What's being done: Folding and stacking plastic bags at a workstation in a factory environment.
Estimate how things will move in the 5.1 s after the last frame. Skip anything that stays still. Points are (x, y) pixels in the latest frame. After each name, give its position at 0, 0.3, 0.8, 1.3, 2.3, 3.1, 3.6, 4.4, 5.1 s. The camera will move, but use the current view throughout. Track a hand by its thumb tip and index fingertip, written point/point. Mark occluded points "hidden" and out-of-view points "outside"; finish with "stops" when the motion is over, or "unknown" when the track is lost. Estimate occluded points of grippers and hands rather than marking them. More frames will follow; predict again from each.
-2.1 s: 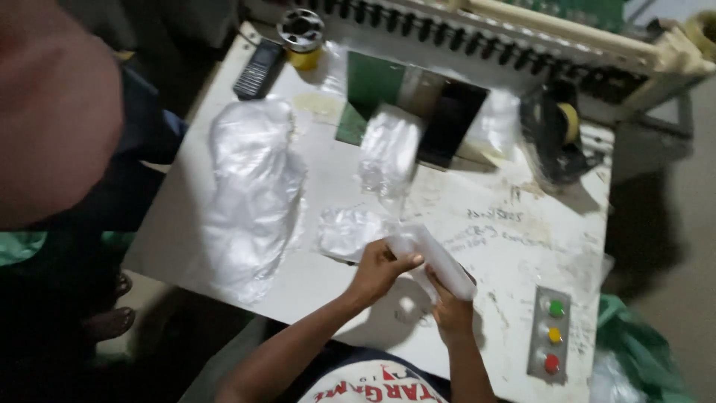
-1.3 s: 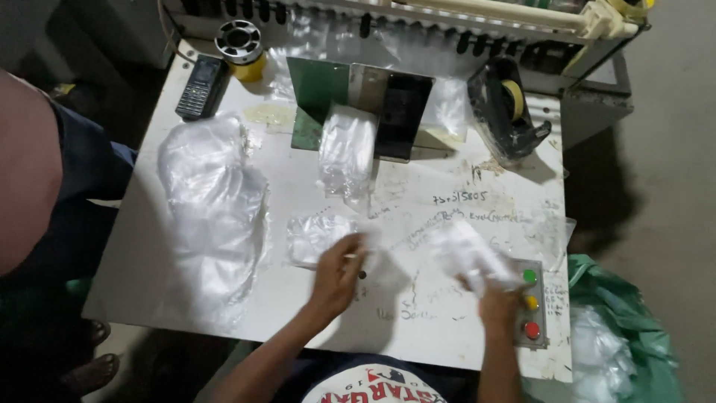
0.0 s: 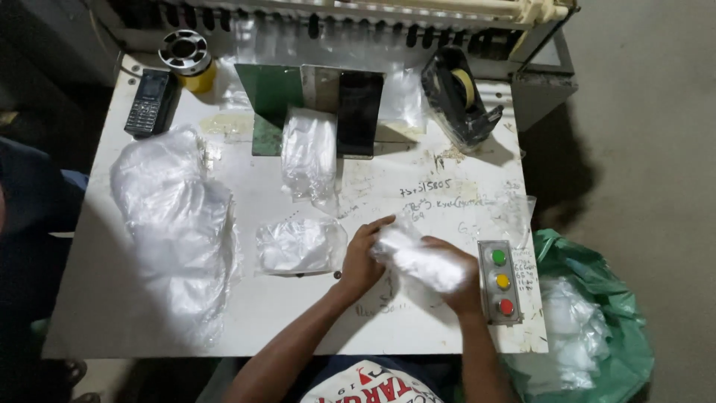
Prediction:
folded bundle of clear plastic bags: (423, 260) (435, 234) (432, 210) (382, 235) (379, 294) (371, 312) (375, 230) (398, 232) (386, 226)
single clear wrapper bag: (397, 237) (403, 217) (432, 210) hidden hidden hidden hidden hidden hidden
left hand: (390, 246)/(392, 242) (395, 236)/(395, 230) (425, 255)/(427, 255) (384, 217)/(394, 201) (362, 253)/(357, 237) (375, 301)/(369, 276) (369, 243)/(373, 233) (393, 248)/(393, 241) (361, 269)/(335, 225)
right hand: (416, 266)/(419, 250) (425, 239)/(435, 224) (445, 227)/(426, 221) (411, 228)/(403, 234) (415, 267)/(414, 246) (380, 304)/(389, 305) (502, 90)/(485, 110) (489, 169)/(490, 170) (395, 236)/(411, 215)

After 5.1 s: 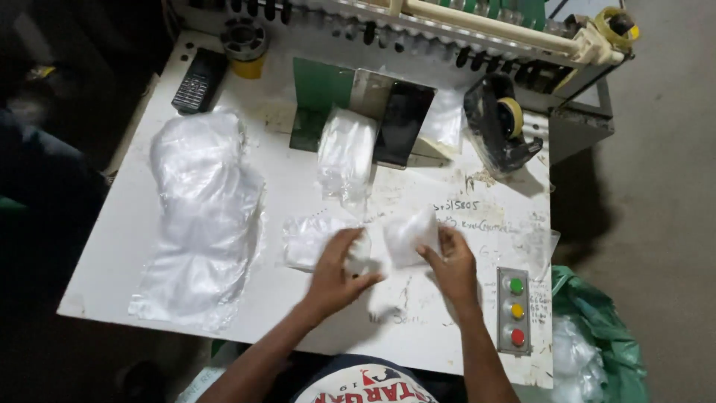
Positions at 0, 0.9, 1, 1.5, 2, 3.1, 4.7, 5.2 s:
folded bundle of clear plastic bags: (411, 238) (419, 225) (419, 225) (419, 225) (419, 225) (419, 225) hidden (558, 258)
folded bundle of clear plastic bags: (319, 243) (359, 300) (358, 314) (357, 333) (360, 245) (378, 228) (407, 229) (549, 263)
left hand: (384, 277)/(363, 230) (344, 272)/(346, 268) (345, 285)/(348, 270) (349, 302)/(342, 306) (345, 257)/(341, 237) (366, 238)/(365, 231) (409, 235)/(392, 245) (377, 266)/(372, 251)
right hand: (419, 250)/(437, 231) (364, 268)/(360, 261) (364, 289)/(357, 274) (391, 297)/(382, 295) (525, 127)/(519, 141) (546, 156)/(547, 161) unknown

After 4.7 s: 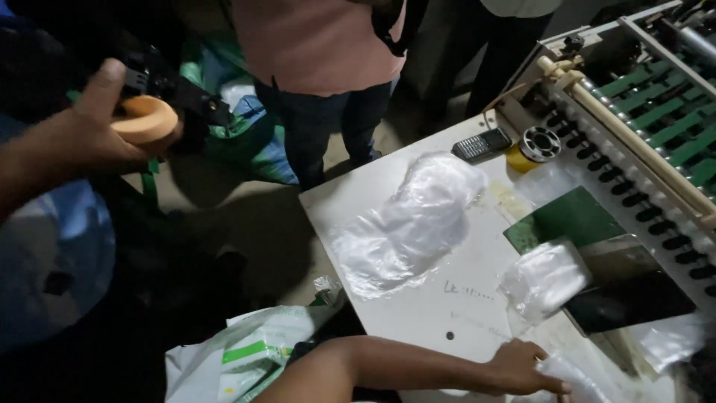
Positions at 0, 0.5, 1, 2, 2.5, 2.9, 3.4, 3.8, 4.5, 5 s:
folded bundle of clear plastic bags: (571, 381) outside hidden hidden hidden hidden hidden hidden hidden hidden
bundle of clear plastic bags: hidden (555, 181) (555, 181) (555, 181) (555, 181) (543, 180) (550, 162) (511, 311) (533, 365) (538, 351)
bundle of clear plastic bags: hidden (680, 330) (680, 330) (680, 330) (680, 330) (660, 314) (666, 336) (637, 388) stops
left hand: (568, 387)/(528, 376) (512, 379)/(511, 363) (511, 301)/(506, 289) (536, 180)/(525, 193) (523, 151)/(505, 184) (566, 177)/(534, 176) (530, 180)/(524, 163) (504, 295)/(503, 284) (511, 365)/(505, 357) (532, 321)/(512, 287)

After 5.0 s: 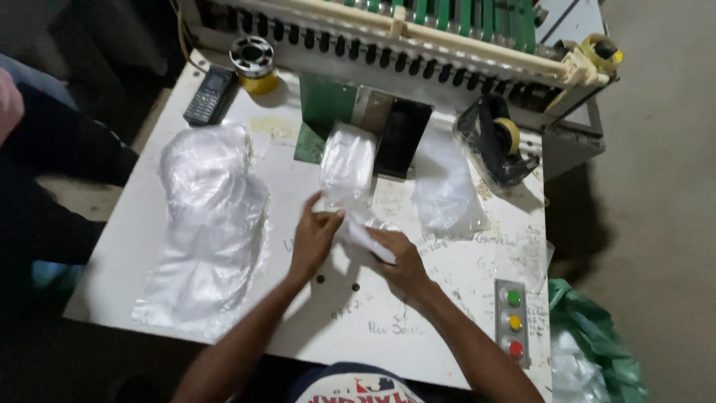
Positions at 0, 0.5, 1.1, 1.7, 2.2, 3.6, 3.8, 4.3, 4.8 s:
bundle of clear plastic bags: (364, 233) (369, 264) (387, 268) (393, 270) (364, 283) (420, 269) (413, 252) (386, 240) (363, 258)
single clear wrapper bag: hidden hidden hidden (356, 290) (335, 276) (396, 227) (405, 225) (383, 237) hidden
left hand: (343, 216)/(321, 201) (368, 259)/(369, 254) (235, 250)/(236, 246) (323, 235)/(347, 266) (320, 290)/(318, 290) (389, 263)/(401, 259) (391, 254)/(389, 254) (411, 285)/(410, 287) (363, 254)/(360, 231)
right hand: (365, 255)/(365, 233) (375, 269)/(390, 255) (395, 272)/(397, 254) (402, 279)/(390, 261) (379, 279)/(364, 264) (408, 266)/(405, 253) (410, 255)/(416, 243) (413, 251)/(399, 256) (396, 235)/(381, 237)

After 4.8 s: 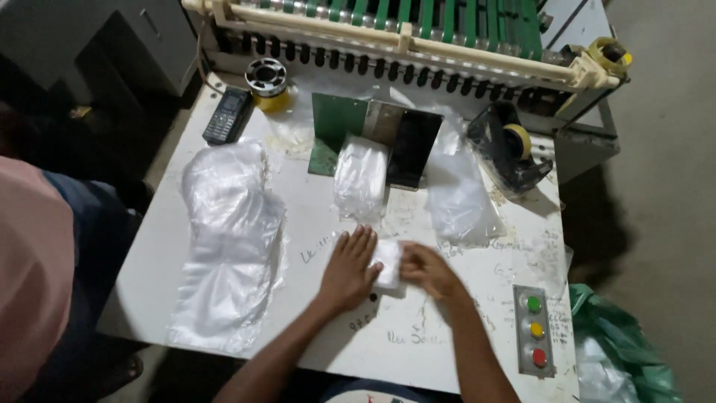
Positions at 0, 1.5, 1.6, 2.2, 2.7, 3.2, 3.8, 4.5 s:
bundle of clear plastic bags: (380, 264) (355, 245) stops
bundle of clear plastic bags: (460, 196) (434, 275) (436, 276) (441, 237) (434, 235) (423, 266) (458, 280) (460, 284)
single clear wrapper bag: hidden hidden hidden hidden hidden hidden (339, 265) (427, 271)
left hand: (380, 261)/(376, 238) (440, 262)/(412, 254) (458, 257)/(435, 260) (418, 249)/(410, 243) (414, 236)/(389, 223) (316, 261)/(309, 246) (340, 276)/(343, 265) (410, 279)/(404, 271)
right hand: (411, 242)/(397, 245) (429, 263)/(433, 258) (445, 250)/(443, 247) (455, 277)/(477, 250) (430, 252)/(430, 245) (423, 271)/(434, 261) (467, 284)/(477, 268) (468, 306)/(456, 276)

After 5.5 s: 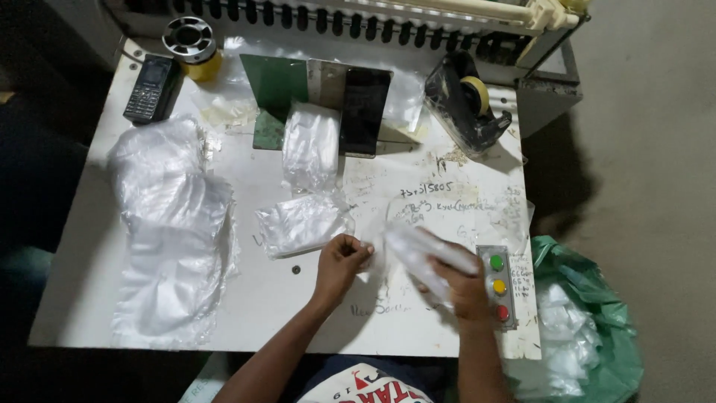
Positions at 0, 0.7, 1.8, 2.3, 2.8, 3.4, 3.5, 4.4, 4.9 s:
bundle of clear plastic bags: (431, 260) (398, 271) (425, 206) (397, 229) (429, 241) (372, 318) (372, 321) (341, 236) (344, 237)
single clear wrapper bag: (386, 246) (381, 255) (425, 206) hidden hidden hidden hidden hidden hidden
left hand: (371, 249)/(362, 248) (371, 256)/(366, 255) (419, 257)/(421, 255) (397, 235)/(401, 209) (404, 243)/(403, 244) (366, 287)/(364, 278) (366, 297)/(360, 291) (352, 262)/(353, 254) (365, 256)/(366, 255)
right hand: (418, 265)/(419, 248) (402, 274)/(405, 260) (445, 217)/(418, 215) (428, 231)/(426, 215) (432, 273)/(421, 237) (383, 282)/(376, 278) (377, 294)/(376, 290) (496, 102)/(491, 119) (443, 199)/(440, 205)

